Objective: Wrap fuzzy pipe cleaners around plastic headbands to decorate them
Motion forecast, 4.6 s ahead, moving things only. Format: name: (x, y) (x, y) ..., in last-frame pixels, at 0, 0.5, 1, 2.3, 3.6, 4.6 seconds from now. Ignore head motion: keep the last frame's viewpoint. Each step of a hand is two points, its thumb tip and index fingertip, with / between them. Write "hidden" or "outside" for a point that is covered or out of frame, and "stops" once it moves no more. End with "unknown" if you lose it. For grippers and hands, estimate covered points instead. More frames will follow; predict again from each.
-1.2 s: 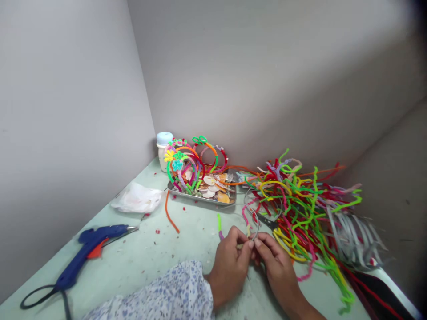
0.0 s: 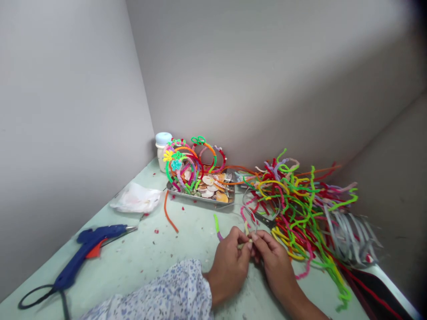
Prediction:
right hand: (252, 234)/(251, 246) (253, 235)/(248, 234) (252, 233)/(249, 238) (253, 237)/(251, 242) (253, 239)/(253, 249) (254, 235)/(253, 249)

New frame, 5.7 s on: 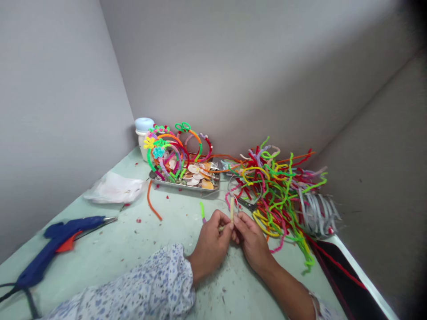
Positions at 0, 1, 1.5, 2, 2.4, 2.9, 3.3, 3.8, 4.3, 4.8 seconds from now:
pale yellow pipe cleaner: (232, 212) (232, 212) (231, 212) (230, 212) (230, 213) (230, 212) (232, 213) (236, 215) (239, 216) (239, 217)
right hand: (235, 217)/(235, 228) (235, 217)/(236, 227) (236, 215)/(235, 227) (236, 215)/(235, 225) (237, 214)/(234, 223) (239, 214)/(236, 216) (234, 218)/(232, 216) (234, 218)/(235, 227) stops

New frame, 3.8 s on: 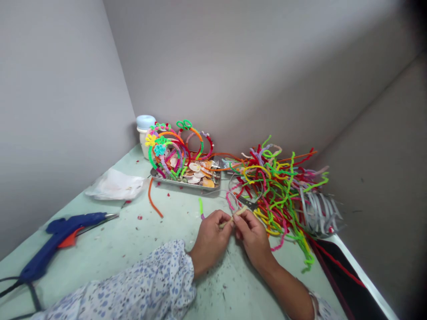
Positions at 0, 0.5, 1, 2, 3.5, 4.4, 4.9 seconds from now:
left hand: (232, 221)/(235, 227) (232, 220)/(235, 226) (230, 218)/(233, 224) (229, 216)/(231, 225) (231, 219)/(231, 224) (230, 222)/(229, 222) (228, 221)/(227, 222)

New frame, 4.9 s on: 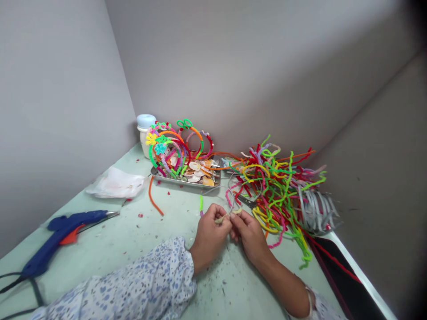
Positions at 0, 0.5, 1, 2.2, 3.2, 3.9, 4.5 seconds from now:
pale yellow pipe cleaner: (234, 212) (228, 215) (226, 217) (228, 216) stops

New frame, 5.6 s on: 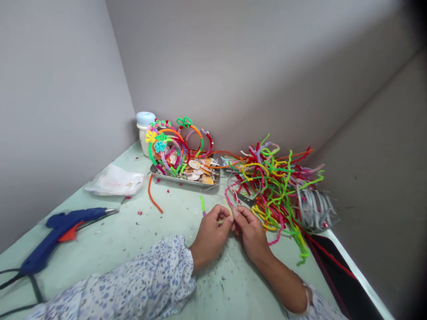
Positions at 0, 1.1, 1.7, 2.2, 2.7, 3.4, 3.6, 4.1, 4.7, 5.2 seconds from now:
right hand: (235, 211)/(233, 220) (236, 209)/(234, 215) (235, 209)/(234, 216) (240, 208)/(240, 206) (232, 213)/(231, 208) (235, 212)/(234, 217) (235, 212)/(234, 217) (236, 212)/(234, 215) (234, 212)/(233, 218) (232, 212)/(232, 219)

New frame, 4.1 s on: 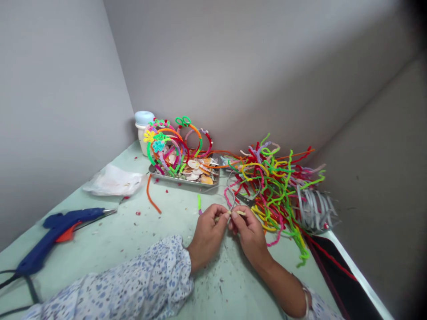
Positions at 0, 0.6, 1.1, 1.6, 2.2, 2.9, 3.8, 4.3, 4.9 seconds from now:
pale yellow pipe cleaner: (236, 212) (230, 213) stops

